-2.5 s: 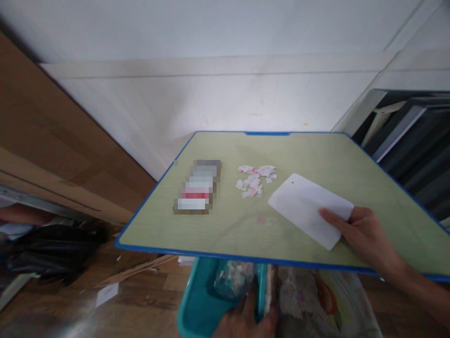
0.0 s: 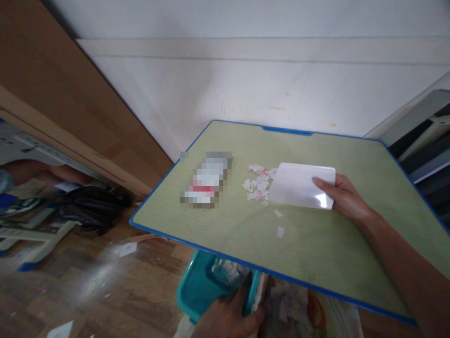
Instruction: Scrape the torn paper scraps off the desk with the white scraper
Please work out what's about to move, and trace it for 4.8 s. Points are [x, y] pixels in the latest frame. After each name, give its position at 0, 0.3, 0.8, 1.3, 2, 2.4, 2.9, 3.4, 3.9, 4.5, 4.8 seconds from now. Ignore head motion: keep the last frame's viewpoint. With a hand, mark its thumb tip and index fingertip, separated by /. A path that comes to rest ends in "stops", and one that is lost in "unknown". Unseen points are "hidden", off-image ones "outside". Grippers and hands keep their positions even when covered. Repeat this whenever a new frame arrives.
white plastic scraper: [304, 186] [310, 187] [313, 204] [321, 203] [304, 257] [303, 226] [331, 170] [325, 181] [324, 182] [329, 186] [328, 186]
left hand: [242, 314]/[263, 304] [238, 320]/[261, 307] [233, 326]/[261, 307] [229, 334]/[261, 308] [232, 332]/[261, 307] [232, 333]/[260, 305] [227, 335]/[259, 307] [228, 336]/[260, 309] [229, 335]/[261, 308] stops
right hand: [316, 183]/[310, 183] [320, 181]/[315, 180] [324, 199]/[316, 197] [334, 201]/[330, 202] [323, 251]/[338, 248] [324, 220]/[319, 222] [347, 168]/[341, 169] [340, 176]/[335, 179] [339, 178]/[333, 180] [341, 180]/[339, 185] [341, 182]/[342, 188]

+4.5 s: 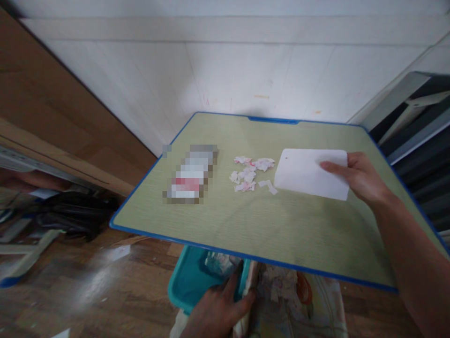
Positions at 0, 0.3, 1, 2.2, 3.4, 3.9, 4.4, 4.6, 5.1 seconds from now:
white plastic scraper: [313, 173] [311, 173] [313, 174] [310, 186] [298, 219] [300, 239] [300, 224] [299, 189] [308, 164]
left hand: [223, 320]/[253, 294] [224, 320]/[253, 294] [224, 318]/[253, 294] [220, 319]/[250, 293] [216, 324]/[250, 293] [217, 322]/[250, 291] [218, 321]/[250, 293] [219, 321]/[250, 292] [227, 308]/[253, 292]
right hand: [323, 166]/[322, 171] [324, 168]/[325, 174] [323, 167]/[324, 172] [322, 180]/[319, 185] [314, 212]/[320, 215] [319, 229]/[326, 230] [317, 214]/[318, 217] [314, 186]/[310, 190] [320, 161]/[315, 165]

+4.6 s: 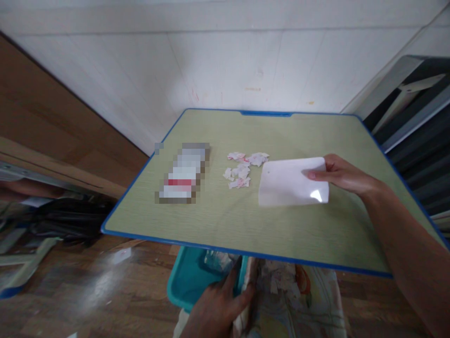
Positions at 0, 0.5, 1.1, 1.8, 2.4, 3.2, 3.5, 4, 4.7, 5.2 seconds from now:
white plastic scraper: [293, 182] [302, 156] [268, 164] [254, 135] [271, 174] [301, 177] [307, 181] [297, 197] [298, 190] [290, 191]
pile of torn paper scraps: [243, 168] [243, 168] [243, 169] [249, 171] [248, 175] [250, 179] stops
left hand: [221, 316]/[250, 286] [228, 303]/[253, 286] [232, 299]/[254, 284] [239, 297]/[256, 284] [240, 298]/[257, 283] [238, 298]/[256, 285] [237, 300]/[256, 285] [235, 303]/[256, 286] stops
right hand: [309, 179]/[305, 183] [313, 152]/[309, 157] [282, 168]/[269, 163] [261, 138]/[257, 137] [289, 173]/[279, 173] [314, 178]/[314, 178] [319, 183]/[320, 184] [315, 194]/[312, 194] [312, 192]/[310, 193] [307, 193]/[304, 194]

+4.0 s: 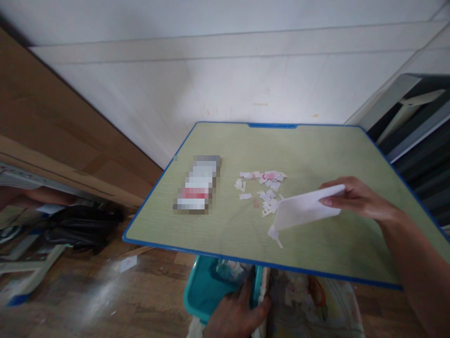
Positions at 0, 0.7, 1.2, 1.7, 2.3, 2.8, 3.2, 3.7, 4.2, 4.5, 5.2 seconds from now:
white plastic scraper: [308, 207] [308, 200] [301, 202] [309, 199] [312, 206] [316, 197] [320, 196] [334, 196] [318, 211] [326, 197] [333, 221]
left hand: [248, 314]/[268, 296] [246, 315]/[268, 296] [246, 313]/[268, 296] [245, 314]/[267, 296] [245, 315]/[268, 296] [244, 316]/[268, 296] [244, 317]/[267, 297] [243, 321]/[268, 297] [242, 326]/[268, 298] [241, 326]/[267, 296] [239, 329]/[267, 298]
right hand: [326, 205]/[323, 204] [322, 202]/[320, 204] [318, 204]/[314, 205] [322, 202]/[320, 201] [327, 202]/[327, 203] [329, 199]/[330, 198] [333, 197]/[334, 196] [344, 193]/[344, 194] [334, 208]/[329, 206] [337, 196]/[336, 196] [344, 212]/[336, 207]

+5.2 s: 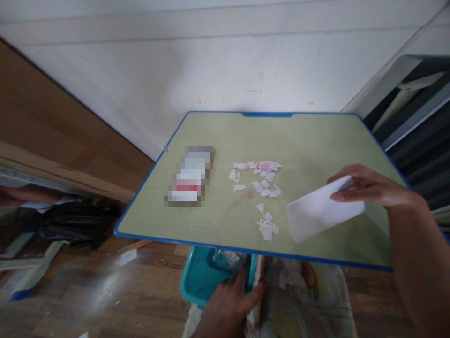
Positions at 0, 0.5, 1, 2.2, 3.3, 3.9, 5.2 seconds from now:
white plastic scraper: [326, 209] [325, 214] [312, 215] [319, 211] [270, 212] [271, 210] [291, 190]
right hand: [336, 200]/[329, 196] [337, 205]/[327, 198] [323, 206]/[316, 202] [327, 198]/[322, 196] [283, 207]/[284, 211] [283, 206]/[284, 210] [304, 185]/[300, 186]

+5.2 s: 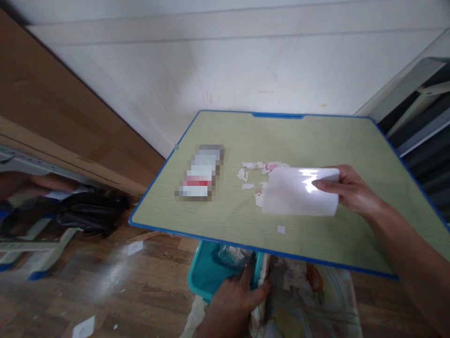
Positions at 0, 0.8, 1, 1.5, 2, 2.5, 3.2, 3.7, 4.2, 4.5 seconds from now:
white plastic scraper: [300, 192] [313, 193] [313, 198] [316, 218] [327, 175] [323, 177] [328, 171] [331, 188] [329, 190] [327, 182]
right hand: [314, 187]/[310, 187] [324, 187]/[318, 185] [323, 191]/[319, 191] [330, 206]/[322, 199] [338, 169]/[338, 171] [335, 173]/[333, 174] [341, 168]/[340, 169] [340, 180]/[338, 181] [337, 183]/[334, 183] [337, 179]/[337, 181]

